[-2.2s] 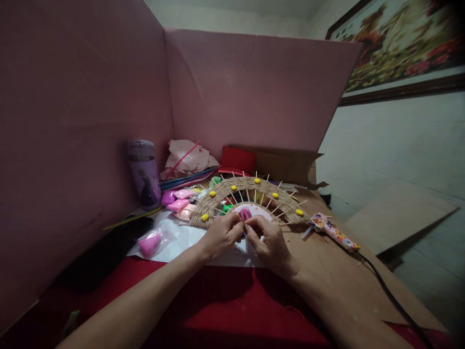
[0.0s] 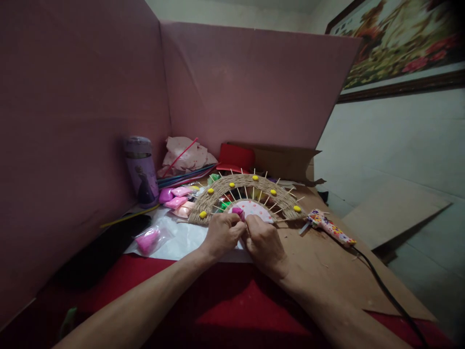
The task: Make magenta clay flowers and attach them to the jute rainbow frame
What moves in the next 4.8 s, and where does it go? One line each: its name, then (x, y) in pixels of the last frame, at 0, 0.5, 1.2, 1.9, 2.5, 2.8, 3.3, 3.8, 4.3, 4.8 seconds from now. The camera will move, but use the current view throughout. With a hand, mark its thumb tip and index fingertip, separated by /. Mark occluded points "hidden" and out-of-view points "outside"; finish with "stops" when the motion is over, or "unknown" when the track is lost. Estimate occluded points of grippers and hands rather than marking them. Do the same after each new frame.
left hand: (240, 225)/(237, 238) (236, 225)/(233, 236) (236, 223)/(234, 237) (239, 227)/(236, 240) (237, 202)/(233, 205) (244, 213)/(239, 209) (241, 209)/(239, 209) stops
right hand: (244, 224)/(244, 230) (243, 227)/(242, 233) (251, 219)/(252, 224) (246, 225)/(235, 214) (253, 215)/(247, 204) (252, 216)/(246, 204) (247, 218)/(243, 203) (249, 223)/(244, 217) (248, 220)/(244, 206) (245, 225)/(241, 212)

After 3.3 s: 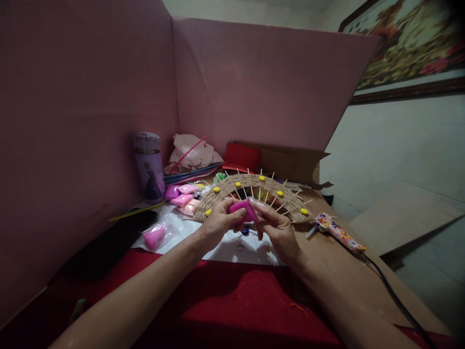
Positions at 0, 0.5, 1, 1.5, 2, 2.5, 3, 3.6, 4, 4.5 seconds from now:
small clear bag of magenta clay: (243, 211) (244, 215) (243, 213) (244, 215) (245, 214) (242, 210) (243, 212) (240, 215) (242, 220) (243, 221)
right hand: (255, 218)/(250, 202) (256, 223)/(251, 217) (255, 221)/(252, 206) (252, 225)/(249, 212) (252, 224)/(249, 206) (249, 225)/(247, 202) (251, 225)/(246, 202) (247, 231)/(243, 203) (251, 232)/(245, 207) (254, 232)/(246, 207)

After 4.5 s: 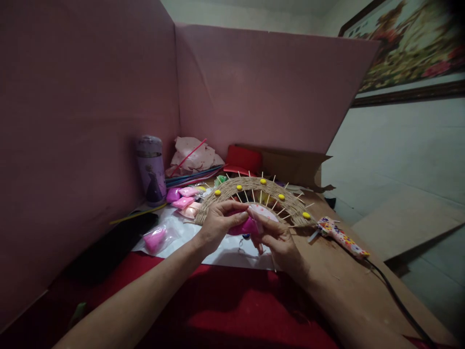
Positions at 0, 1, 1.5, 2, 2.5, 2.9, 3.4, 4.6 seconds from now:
small clear bag of magenta clay: (244, 225) (245, 226) (242, 218) (249, 220) (263, 207) (265, 206) (263, 206) (243, 205)
left hand: (250, 214)/(250, 208) (252, 215)/(250, 209) (242, 204)/(242, 200) (242, 203)/(246, 201) (193, 172)/(199, 173) (205, 175)/(216, 183) unknown
right hand: (256, 236)/(247, 211) (259, 232)/(252, 216) (263, 223)/(249, 210) (257, 222)/(252, 213) (277, 209)/(274, 204) (279, 208)/(274, 203) (278, 209)/(274, 202) (254, 219)/(250, 201)

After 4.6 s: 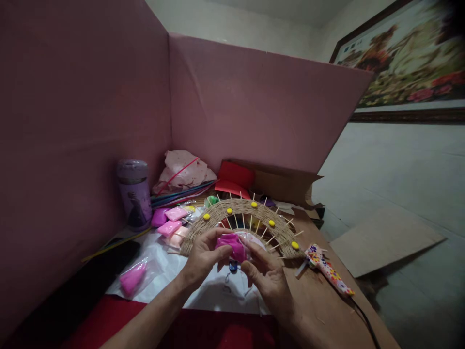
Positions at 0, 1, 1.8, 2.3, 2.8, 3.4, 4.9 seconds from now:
left hand: (236, 246)/(234, 236) (235, 247)/(234, 241) (237, 245)/(236, 239) (237, 242)/(233, 243) (235, 242)/(235, 244) (235, 242)/(233, 247) (234, 239)/(230, 250)
right hand: (243, 264)/(240, 240) (238, 265)/(234, 248) (245, 253)/(240, 247) (246, 257)/(244, 260) (247, 257)/(244, 258) (245, 261)/(243, 261) (241, 263)/(238, 252)

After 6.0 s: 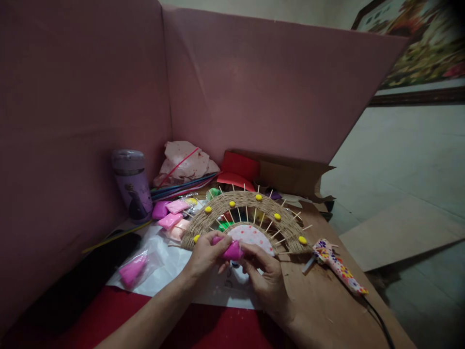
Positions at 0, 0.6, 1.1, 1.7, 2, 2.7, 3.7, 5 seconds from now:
small lump of magenta clay: hidden hidden hidden hidden hidden (246, 249) (247, 249) (261, 252)
left hand: (234, 235)/(228, 244) (233, 234)/(228, 244) (235, 236)/(231, 244) (239, 241)/(235, 247) (238, 244)/(232, 247) (237, 254)/(236, 247) (239, 248)/(234, 245) (232, 237)/(228, 235)
right hand: (242, 259)/(236, 247) (242, 262)/(235, 247) (241, 260)/(234, 249) (244, 260)/(236, 250) (242, 262)/(236, 252) (244, 258)/(239, 250) (244, 256)/(239, 247) (261, 245)/(260, 240)

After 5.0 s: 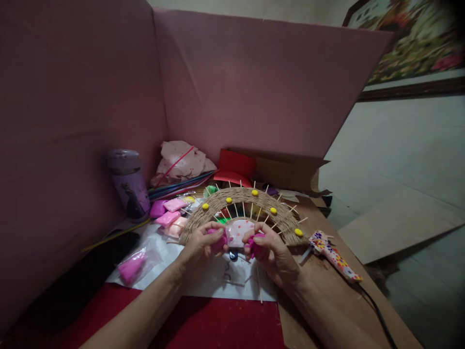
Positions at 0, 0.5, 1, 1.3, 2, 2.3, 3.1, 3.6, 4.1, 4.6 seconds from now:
small clear bag of magenta clay: (217, 239) (224, 236) (226, 242) (228, 255) (233, 261) (233, 262) (235, 263) (232, 256) (236, 256) (208, 206)
small lump of magenta clay: (256, 243) (256, 252) (258, 253) (259, 253) (261, 253) (261, 254) (263, 254) (265, 250) (266, 250) (253, 249)
left hand: (227, 230)/(224, 229) (233, 241)/(230, 229) (233, 238)/(229, 235) (232, 236)/(231, 238) (234, 242)/(233, 245) (234, 243)/(234, 249) (236, 244)/(236, 248) (231, 234)/(228, 241) (234, 236)/(232, 246) (197, 204)/(197, 206)
right hand: (255, 237)/(255, 232) (237, 246)/(239, 248) (244, 238)/(243, 247) (243, 240)/(245, 254) (242, 245)/(242, 252) (243, 246)/(244, 253) (243, 245)/(246, 255) (245, 241)/(246, 251) (247, 239)/(248, 249) (261, 235)/(259, 261)

